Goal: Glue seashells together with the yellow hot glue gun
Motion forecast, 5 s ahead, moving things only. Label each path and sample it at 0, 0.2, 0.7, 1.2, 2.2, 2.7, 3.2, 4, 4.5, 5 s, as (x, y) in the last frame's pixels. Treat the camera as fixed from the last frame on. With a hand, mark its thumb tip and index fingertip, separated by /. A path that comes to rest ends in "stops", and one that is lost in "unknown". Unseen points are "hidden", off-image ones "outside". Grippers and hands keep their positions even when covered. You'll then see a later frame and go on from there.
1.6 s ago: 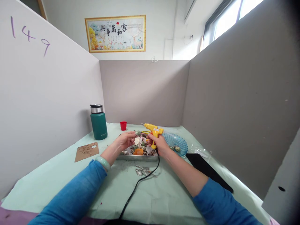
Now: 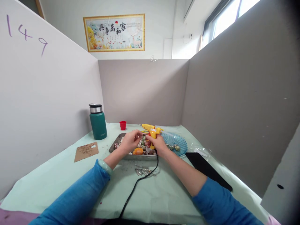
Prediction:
yellow hot glue gun: (152, 131) (152, 131) (153, 130) (153, 130) (154, 129) (154, 129) (152, 129) (141, 141) (165, 123) (163, 124)
left hand: (141, 138)/(142, 138) (142, 139)/(143, 138) (143, 137)/(142, 137) (144, 137)/(142, 137) (139, 134)/(140, 134) (139, 136)/(141, 134) (143, 137)/(142, 136) (144, 135)/(146, 135) (149, 142)/(151, 142) (155, 141)/(155, 140)
right hand: (145, 136)/(148, 135) (145, 137)/(148, 136) (145, 137)/(148, 136) (147, 135)/(148, 135) (148, 134)/(150, 134) (147, 134)/(149, 134) (146, 135)/(147, 136) (139, 145)/(141, 143) (158, 126)/(160, 127) (156, 127)/(157, 128)

